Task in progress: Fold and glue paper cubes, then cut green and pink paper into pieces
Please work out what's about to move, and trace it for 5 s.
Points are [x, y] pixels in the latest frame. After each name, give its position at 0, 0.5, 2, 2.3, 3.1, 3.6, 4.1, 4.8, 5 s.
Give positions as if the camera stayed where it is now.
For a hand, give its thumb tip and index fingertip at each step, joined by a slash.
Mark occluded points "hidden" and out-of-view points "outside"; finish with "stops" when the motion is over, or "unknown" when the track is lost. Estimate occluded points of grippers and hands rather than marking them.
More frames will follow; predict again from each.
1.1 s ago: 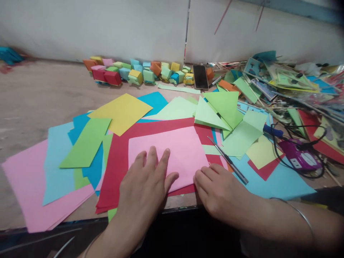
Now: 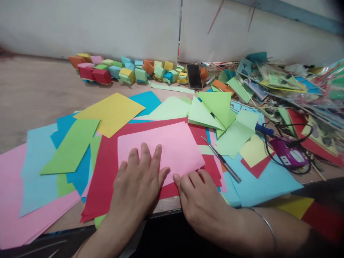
pink paper sheet: [161, 153] [162, 154] [162, 158] [166, 158] [176, 158] [177, 159] [174, 150] [172, 151] [171, 151]
left hand: [164, 166]/[158, 145] [164, 167]/[158, 145] [134, 203]/[136, 186] [146, 203]/[155, 196] [151, 191]/[155, 189] [151, 187]/[151, 196] [148, 174]/[146, 184] [145, 178]/[143, 183] [145, 175]/[144, 183]
right hand: [185, 191]/[176, 182] [213, 175]/[204, 165] [205, 172]/[193, 164] [206, 172]/[195, 164] [205, 162]/[202, 168] [200, 158]/[205, 168] [194, 152]/[198, 160] [191, 149]/[197, 159] [191, 149]/[196, 160]

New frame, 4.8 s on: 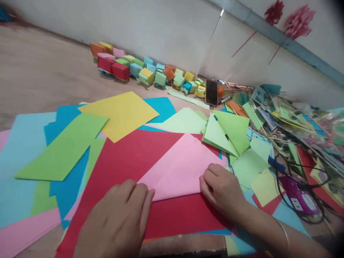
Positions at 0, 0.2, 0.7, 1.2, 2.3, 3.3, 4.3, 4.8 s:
pink paper sheet: [181, 171] [180, 171] [179, 171] [180, 170] [181, 167] [181, 170] [197, 190] [195, 188]
left hand: [146, 201]/[141, 206] [147, 197]/[142, 206] [146, 195]/[144, 207] [148, 199]/[158, 184] [199, 241]/[191, 189] [129, 255]/[137, 216] [140, 208]/[159, 194] [141, 202]/[156, 190]
right hand: [203, 174]/[207, 186] [203, 173]/[206, 187] [203, 173]/[207, 186] [203, 173]/[205, 185] [214, 204]/[204, 191] [211, 201]/[202, 189] [228, 189]/[214, 179] [215, 185]/[210, 187]

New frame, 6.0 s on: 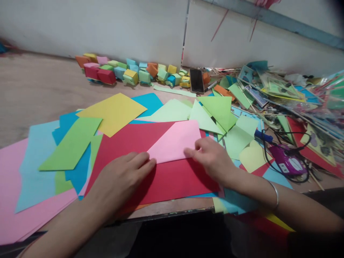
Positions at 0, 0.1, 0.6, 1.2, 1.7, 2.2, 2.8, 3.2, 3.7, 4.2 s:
pink paper sheet: [176, 143] [175, 144] [174, 144] [175, 145] [183, 147] [170, 152] [167, 129] [166, 127] [160, 122] [159, 121]
slim metal craft knife: [225, 145] [225, 145] [225, 145] [225, 145] [225, 145] [226, 160] [247, 154] [217, 137] [205, 123] [205, 134]
light green paper strip: [215, 149] [215, 149] [215, 149] [215, 149] [215, 149] [215, 149] [222, 147] [220, 141] [206, 134] [204, 134]
left hand: [141, 169]/[156, 164] [141, 172]/[157, 163] [136, 176]/[151, 165] [128, 179]/[141, 171] [186, 137]/[187, 129] [167, 145]/[167, 117] [163, 113]/[160, 105] [157, 110]/[156, 113] [149, 106]/[150, 108] [152, 106]/[150, 107]
right hand: [192, 153]/[187, 150] [183, 161]/[173, 156] [202, 162]/[201, 168] [214, 165]/[208, 168] [221, 157]/[217, 147] [233, 168]/[228, 166] [255, 163]/[253, 167] [232, 144]/[223, 145] [210, 131]/[204, 129] [207, 138]/[198, 134]

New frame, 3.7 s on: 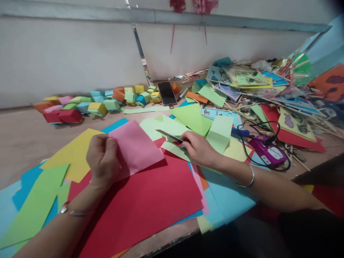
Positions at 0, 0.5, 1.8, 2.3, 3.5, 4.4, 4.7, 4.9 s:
pink paper sheet: [131, 150] [131, 149] [139, 156] [134, 159] [138, 150] [137, 154] stops
slim metal craft knife: [175, 138] [178, 150] [172, 163] [170, 167] [172, 160] [161, 169] [160, 169] [157, 169]
light green paper strip: [177, 150] [176, 151] [171, 152] [168, 155] [170, 153] [162, 159] [161, 157] [160, 157]
left hand: [111, 139]/[115, 139] [116, 138]/[118, 137] [159, 165]/[162, 147] [159, 165]/[162, 147] [153, 168]/[162, 157] stops
right hand: [183, 145]/[178, 144] [182, 153]/[173, 150] [177, 163]/[178, 165] [175, 166]/[181, 169] [181, 160]/[175, 164] [167, 167]/[171, 172] [167, 170]/[165, 172] [164, 170]/[164, 172]

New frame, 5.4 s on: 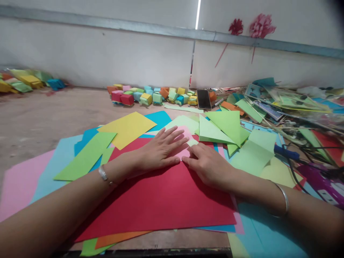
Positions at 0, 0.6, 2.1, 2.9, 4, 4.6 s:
pink paper sheet: [175, 143] [167, 150] [166, 151] stops
left hand: [182, 160]/[188, 139] [127, 182]/[144, 135] [160, 172]/[176, 148] [153, 177]/[176, 148] [171, 165]/[182, 152] [169, 169]/[182, 152]
right hand: [187, 161]/[186, 161] [188, 160]/[186, 162] [186, 161]/[191, 167] [192, 164]/[185, 163] [193, 161]/[187, 163] [191, 164]/[185, 164]

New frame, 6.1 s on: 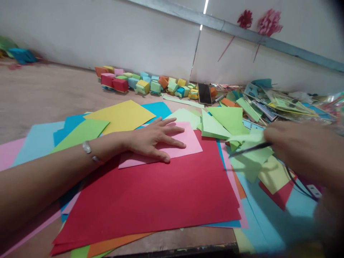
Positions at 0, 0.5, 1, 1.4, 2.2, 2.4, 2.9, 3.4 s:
pink paper sheet: hidden [169, 146] [169, 146] [169, 146] [172, 144] [173, 143] [172, 140] [175, 141]
slim metal craft knife: hidden [260, 130] [256, 113] [222, 131] [217, 139] [218, 139] [224, 143] [217, 148]
light green paper strip: hidden [236, 145] [245, 181] stops

